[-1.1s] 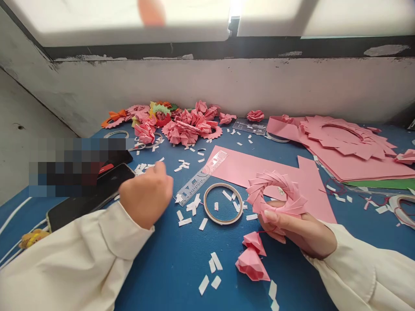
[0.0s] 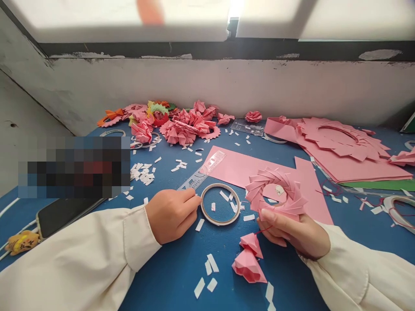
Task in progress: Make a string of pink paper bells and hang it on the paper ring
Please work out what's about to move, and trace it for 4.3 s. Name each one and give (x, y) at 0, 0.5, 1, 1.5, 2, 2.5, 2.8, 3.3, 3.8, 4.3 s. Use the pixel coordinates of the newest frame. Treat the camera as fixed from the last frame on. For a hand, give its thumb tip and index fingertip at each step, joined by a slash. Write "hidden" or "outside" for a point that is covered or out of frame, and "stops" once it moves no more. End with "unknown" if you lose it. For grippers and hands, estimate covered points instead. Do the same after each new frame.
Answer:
pink folded paper ring: (275, 194) (267, 198) (272, 193) (272, 193) (273, 191) (296, 187) (283, 201) (250, 210) (249, 222) (249, 236)
string of pink paper bells: (249, 260) (249, 260) (249, 260) (249, 260) (249, 260) (265, 288) (254, 294) stops
left hand: (197, 204)/(199, 207) (196, 205)/(200, 206) (196, 204)/(200, 206) (211, 230)/(222, 225) outside/(276, 257) outside (245, 263)/(241, 228) (243, 225)/(235, 246) (245, 227)/(232, 257) (242, 225)/(227, 258)
right hand: (264, 208)/(288, 234) (257, 216)/(279, 237) (260, 211)/(287, 238) (260, 211)/(284, 239) (262, 209)/(283, 240) (278, 203)/(310, 243) (269, 220)/(299, 260) (255, 229)/(267, 255) (249, 246)/(254, 255) (252, 234)/(272, 271)

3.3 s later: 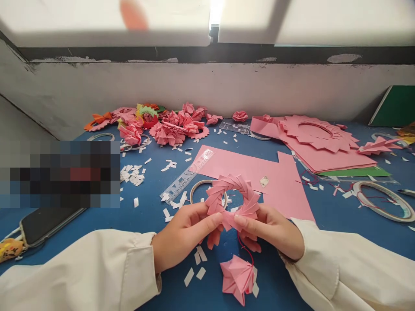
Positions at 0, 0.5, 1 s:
pink folded paper ring: (232, 201) (232, 213) (231, 225)
left hand: (225, 215)/(219, 236) (227, 217)/(218, 246) (224, 215)/(212, 248)
right hand: (235, 218)/(248, 241) (230, 234)/(237, 243) (234, 223)/(253, 255)

